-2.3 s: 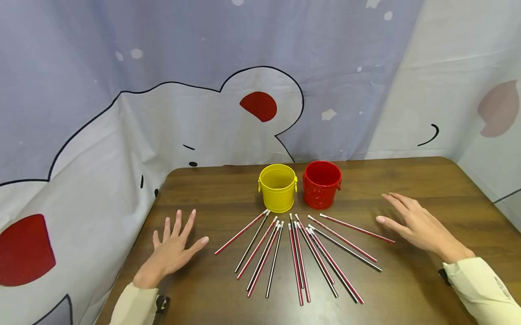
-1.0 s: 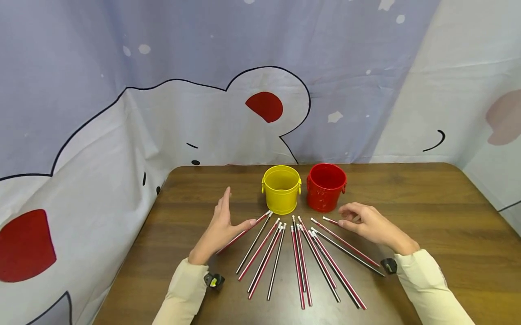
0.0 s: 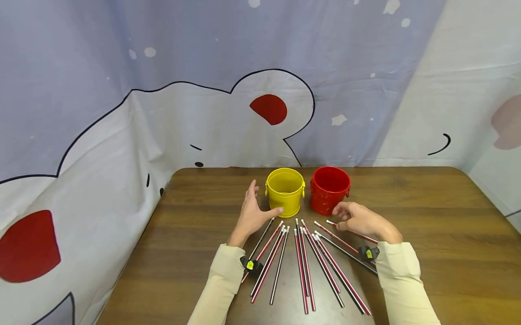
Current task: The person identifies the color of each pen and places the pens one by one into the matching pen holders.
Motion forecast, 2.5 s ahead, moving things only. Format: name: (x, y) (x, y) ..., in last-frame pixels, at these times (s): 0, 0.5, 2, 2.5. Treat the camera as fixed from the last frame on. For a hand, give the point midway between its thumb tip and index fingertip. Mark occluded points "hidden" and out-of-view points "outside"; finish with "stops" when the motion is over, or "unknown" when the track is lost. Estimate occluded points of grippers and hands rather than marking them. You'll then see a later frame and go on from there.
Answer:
red striped pencil: (364, 237) (364, 237) (334, 226) (359, 234)
left hand: (268, 193) (278, 190) stops

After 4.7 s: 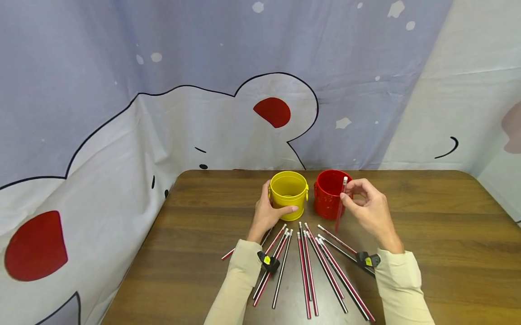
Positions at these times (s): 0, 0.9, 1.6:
red striped pencil: (340, 207) (333, 204) (319, 176)
right hand: (342, 193) (335, 190) (320, 162)

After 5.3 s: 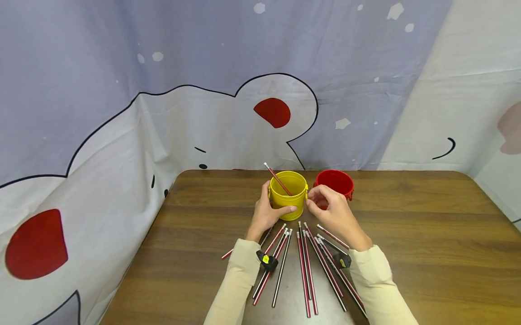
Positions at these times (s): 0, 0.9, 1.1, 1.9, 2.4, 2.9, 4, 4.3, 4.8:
red striped pencil: (345, 245) (345, 245) (345, 245) (327, 230) (327, 226) (343, 230) (342, 215) (338, 210) (339, 206)
right hand: (307, 201) (327, 226) (328, 229) (329, 234) (326, 229) (328, 218) (333, 198) (334, 195) (335, 193)

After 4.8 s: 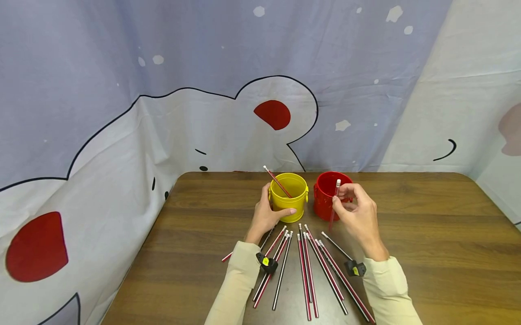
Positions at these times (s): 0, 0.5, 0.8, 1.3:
red striped pencil: (333, 209) (330, 208) (327, 209) (322, 194)
right hand: (335, 194) (331, 195) (328, 194) (324, 180)

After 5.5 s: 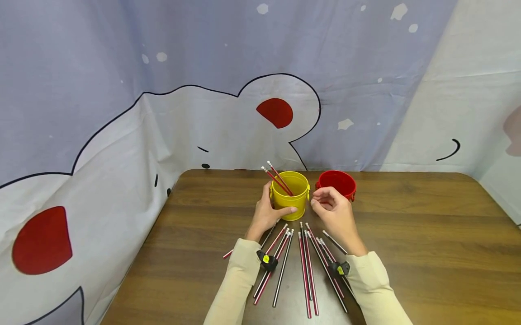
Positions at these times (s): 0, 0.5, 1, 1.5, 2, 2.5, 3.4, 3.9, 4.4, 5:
red striped pencil: (344, 278) (344, 278) (344, 278) (344, 278) (342, 276) (341, 275) (341, 273) (338, 258) (333, 243) (329, 227)
right hand: (311, 198) (329, 225) (327, 241) (332, 246) (331, 248) (327, 247) (326, 245) (325, 228) (327, 214) (328, 203)

